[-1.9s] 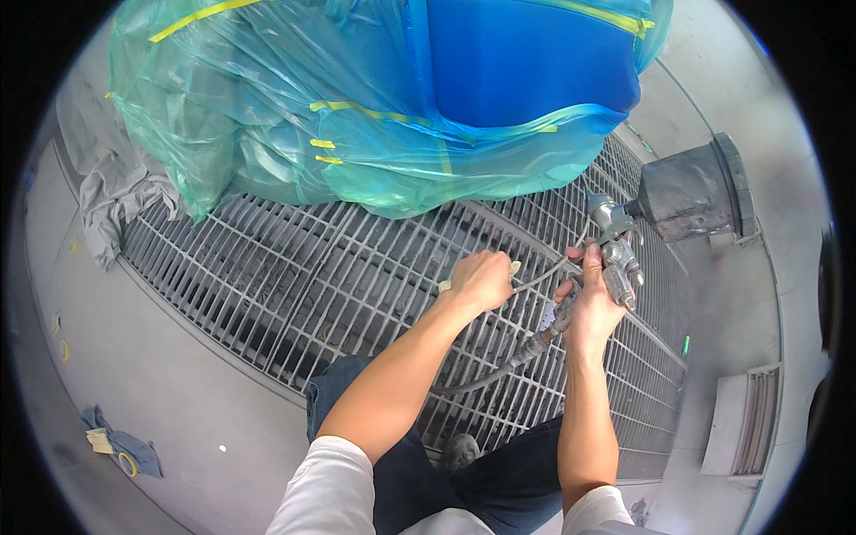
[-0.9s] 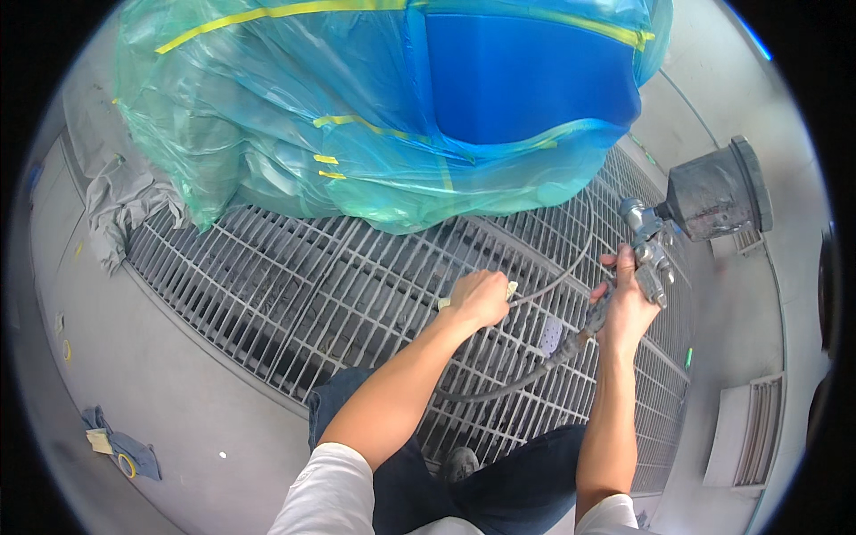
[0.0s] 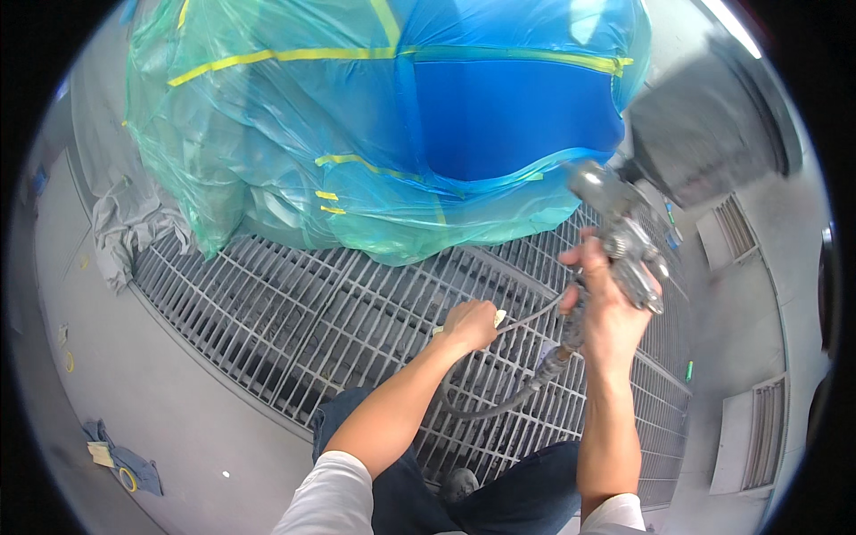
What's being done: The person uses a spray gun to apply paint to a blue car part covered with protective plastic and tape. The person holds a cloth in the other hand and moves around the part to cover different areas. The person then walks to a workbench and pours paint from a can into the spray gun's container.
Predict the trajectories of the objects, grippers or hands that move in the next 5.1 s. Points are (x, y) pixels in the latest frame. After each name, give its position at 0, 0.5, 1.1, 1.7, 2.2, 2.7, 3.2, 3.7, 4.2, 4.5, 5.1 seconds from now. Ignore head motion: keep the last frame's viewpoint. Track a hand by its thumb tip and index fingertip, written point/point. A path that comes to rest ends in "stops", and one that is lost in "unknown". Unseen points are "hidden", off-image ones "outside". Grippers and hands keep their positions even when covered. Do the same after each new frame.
metal spray gun with grey paint cup: (626, 214) (691, 173) (695, 154) (654, 200) (601, 247) (684, 217) (694, 152) (671, 131) (668, 130) (658, 125) (641, 146)
folded yellow cloth: (498, 318) (496, 319) (481, 320) (471, 329) (484, 338) (548, 380) (638, 419) (717, 291) (688, 222) (675, 224) (649, 200)
grey air hose: (492, 411) (518, 393) (549, 395) (595, 402) (588, 380) (604, 349) (703, 323) (731, 241) (717, 221) (723, 227) (705, 212)
left hand: (485, 327)/(484, 326) (483, 326)/(482, 326) (471, 327)/(470, 325) (471, 333)/(464, 330) (490, 335)/(482, 332) (557, 390)/(560, 369) (654, 398)/(643, 393) (727, 275)/(714, 276) (679, 204)/(672, 206) (667, 208)/(654, 211) (643, 191)/(636, 194)
right hand: (590, 244)/(584, 237) (660, 186)/(651, 185) (677, 168)/(668, 172) (648, 219)/(636, 217) (592, 270)/(587, 259) (672, 220)/(663, 222) (693, 162)/(689, 173) (682, 144)/(678, 154) (672, 139)/(667, 144) (663, 135)/(657, 140) (651, 158)/(644, 160)

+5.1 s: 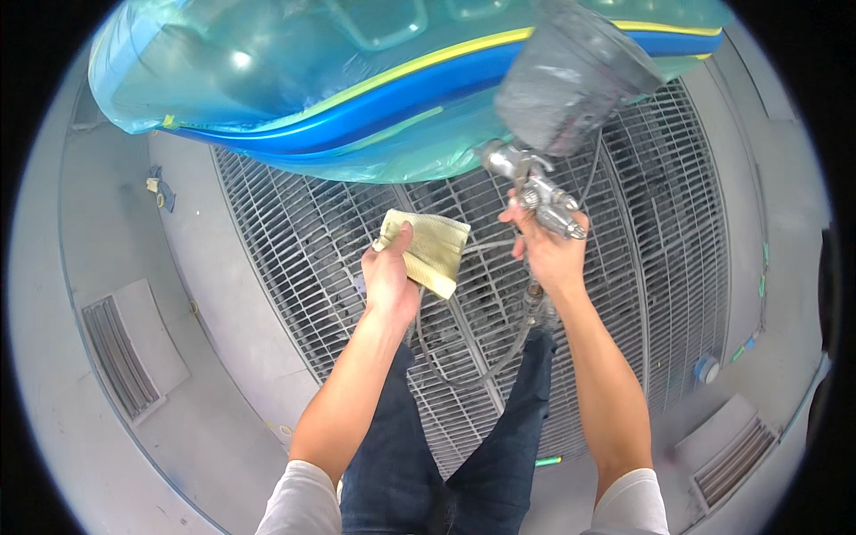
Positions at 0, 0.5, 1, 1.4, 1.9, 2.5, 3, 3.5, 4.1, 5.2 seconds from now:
metal spray gun with grey paint cup: (530, 171) (702, 128) (679, 96) (516, 102) (697, 67) hidden (744, 102) (664, 117) (751, 83) hidden
folded yellow cloth: (428, 249) (584, 264) (576, 282) (538, 304) (639, 260) (720, 200) (687, 245) (662, 291) (744, 176) (752, 131)
grey air hose: (481, 379) (620, 317) (627, 343) (590, 382) (690, 301) (750, 231) (728, 248) (703, 245) (748, 189) (788, 130)
left hand: (407, 228)/(411, 223) (566, 245)/(561, 241) (559, 267)/(553, 262) (520, 293)/(516, 286) (628, 247)/(619, 240) (714, 183)/(705, 181) (678, 233)/(671, 230) (655, 283)/(648, 280) (739, 168)/(733, 167) (747, 124)/(742, 123)
right hand: (511, 204)/(508, 197) (691, 143)/(684, 139) (668, 120)/(658, 121) (519, 147)/(515, 148) (698, 94)/(689, 98) (765, 91)/(760, 91) (740, 116)/(735, 116) (670, 143)/(663, 143) (750, 93)/(746, 94) unknown

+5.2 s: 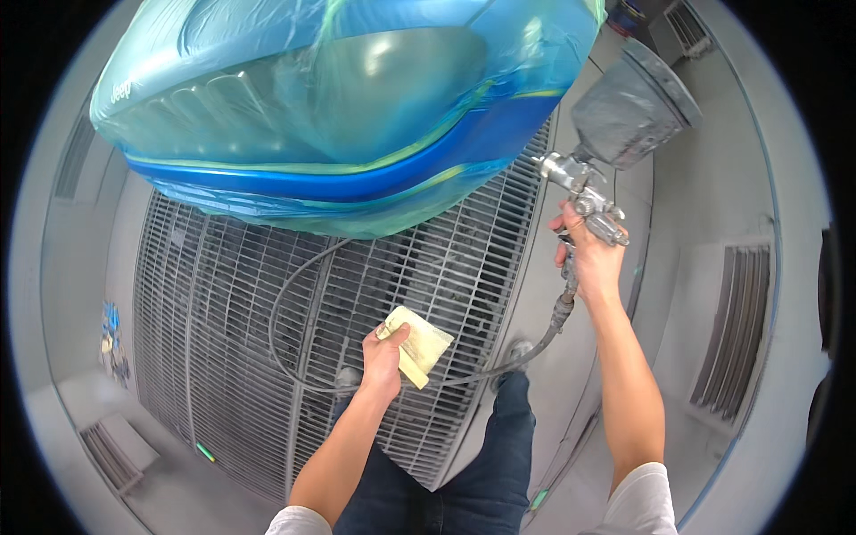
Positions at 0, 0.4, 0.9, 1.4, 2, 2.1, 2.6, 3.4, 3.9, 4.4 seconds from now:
metal spray gun with grey paint cup: (586, 182) (612, 159) (633, 148) (534, 206) (599, 192) (572, 200) (521, 203) (575, 174) (614, 137) (583, 188)
folded yellow cloth: (419, 342) (522, 311) (494, 263) (499, 238) (492, 258) (488, 256) (474, 262) (488, 262) (489, 258) (496, 254)
grey air hose: (455, 381) (576, 315) (537, 317) (519, 351) (511, 337) (511, 340) (518, 335) (548, 317) (545, 307) (539, 318)
left hand: (405, 325)/(405, 321) (511, 298)/(507, 294) (486, 252)/(485, 249) (492, 232)/(489, 226) (482, 249)/(483, 245) (479, 248)/(479, 243) (467, 254)/(466, 251) (483, 253)/(480, 250) (485, 248)/(481, 246) (491, 245)/(491, 245)
right hand: (561, 206)/(556, 212) (611, 173)/(600, 175) (619, 157)/(616, 155) (527, 228)/(524, 217) (586, 199)/(582, 196) (560, 209)/(557, 205) (513, 223)/(508, 219) (569, 179)/(560, 179) (608, 141)/(593, 139) (574, 198)/(569, 197)

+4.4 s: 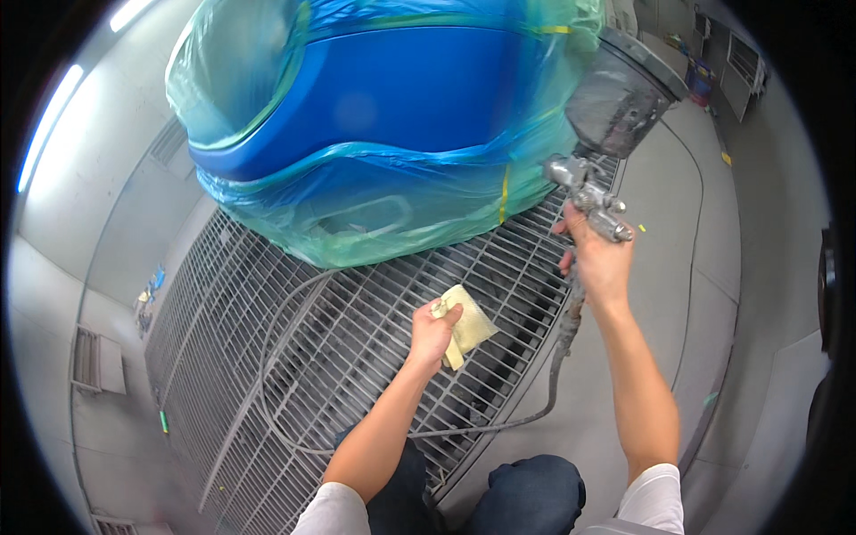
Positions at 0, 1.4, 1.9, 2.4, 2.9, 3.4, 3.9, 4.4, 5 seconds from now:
metal spray gun with grey paint cup: (586, 185) (502, 206) (501, 195) (509, 191) (471, 206) (458, 212) (533, 197) (585, 198) (563, 194)
folded yellow cloth: (465, 322) (438, 299) (438, 251) (510, 268) (492, 285) (491, 288) (454, 251) (458, 332) (471, 342)
grey air hose: (468, 431) (425, 446) (455, 450) (462, 452) (427, 466) (411, 471) (436, 464) (457, 457) (471, 449)
left hand: (460, 306)/(461, 308) (471, 291)/(453, 294) (509, 298)/(511, 285) (519, 343)/(515, 336) (500, 355)/(496, 351) (493, 360)/(488, 356) (550, 316)/(536, 305) (437, 290)/(450, 305) (464, 324)/(468, 319)
right hand: (567, 202)/(563, 209) (477, 235)/(488, 239) (487, 262)/(485, 254) (525, 267)/(518, 268) (514, 266)/(500, 256) (498, 279)/(485, 264) (516, 244)/(508, 239) (557, 217)/(551, 219) (539, 217)/(533, 223)

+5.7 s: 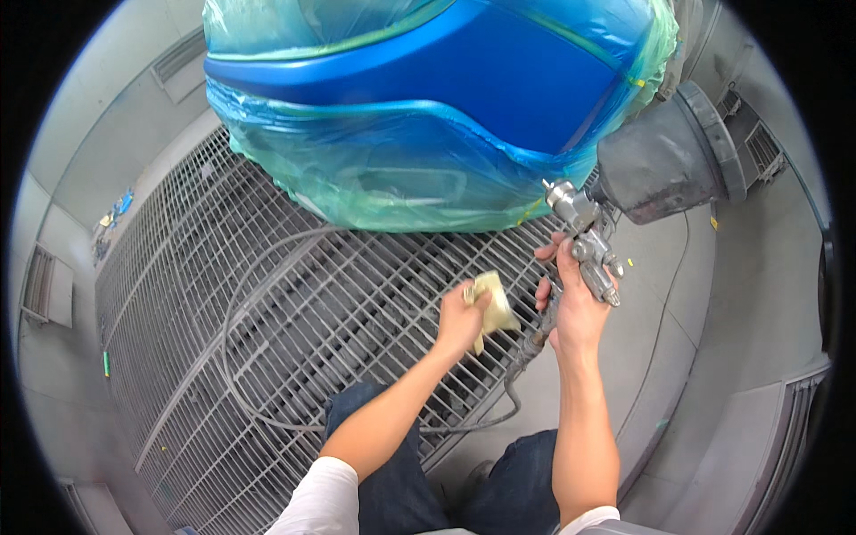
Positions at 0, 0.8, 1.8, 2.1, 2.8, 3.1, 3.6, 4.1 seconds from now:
metal spray gun with grey paint cup: (588, 225) (541, 224) (417, 159) (419, 164) (511, 201) (546, 211) (625, 234) (645, 229)
folded yellow cloth: (492, 305) (449, 278) (366, 260) (363, 262) (445, 266) (480, 267) (481, 286) (477, 310)
grey air hose: (461, 428) (416, 424) (400, 425) (395, 434) (430, 425) (457, 420) (468, 424) (471, 428)
left hand: (488, 294)/(488, 293) (458, 254)/(462, 264) (442, 270)/(438, 252) (443, 274)/(441, 261) (541, 313)/(540, 289) (568, 312)/(569, 292) (509, 273)/(499, 271) (499, 291)/(493, 287)
right hand: (566, 239)/(556, 239) (515, 249)/(523, 241) (432, 222)/(437, 211) (422, 219)/(430, 208) (488, 235)/(498, 228) (527, 253)/(522, 252) (603, 242)/(597, 246) (629, 239)/(624, 238)

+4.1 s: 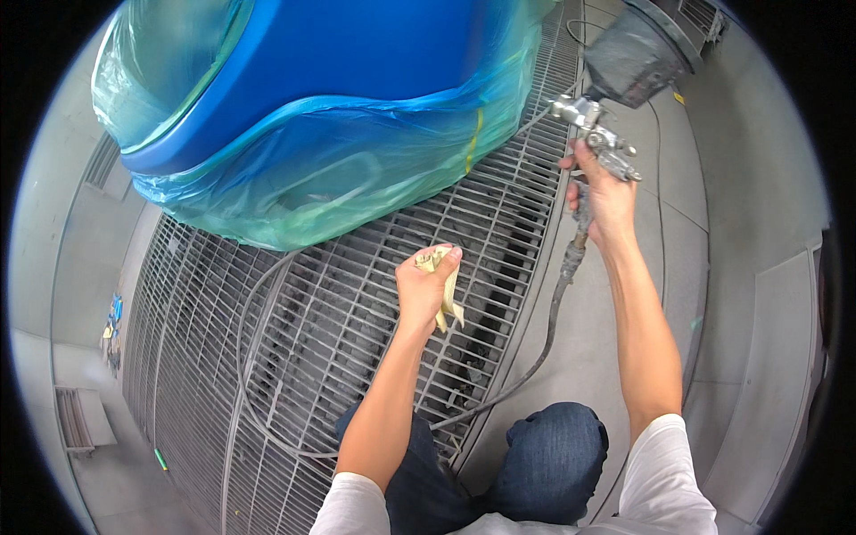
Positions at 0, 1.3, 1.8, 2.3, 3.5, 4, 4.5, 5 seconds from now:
metal spray gun with grey paint cup: (591, 123) outside (617, 4) (585, 122) (594, 133) (201, 216) (424, 47) (161, 122)
folded yellow cloth: (444, 281) (459, 271) (448, 283) (443, 296) (375, 337) (342, 325) (329, 332) (327, 335)
grey air hose: (475, 411) (450, 418) (475, 405) (487, 380) (441, 415) (257, 453) (315, 439) (243, 446)
left hand: (458, 253)/(453, 250) (444, 251)/(450, 251) (435, 262)/(439, 260) (434, 276)/(434, 276) (370, 318)/(376, 319) (335, 310)/(341, 313) (323, 316)/(330, 321) (321, 318)/(329, 321)
right hand: (577, 141)/(573, 143) (502, 22)/(491, 39) (615, 24)/(591, 34) (578, 128)/(567, 140) (574, 148)/(568, 151) (203, 261)/(228, 253) (395, 101)/(425, 113) (165, 177)/(203, 159)

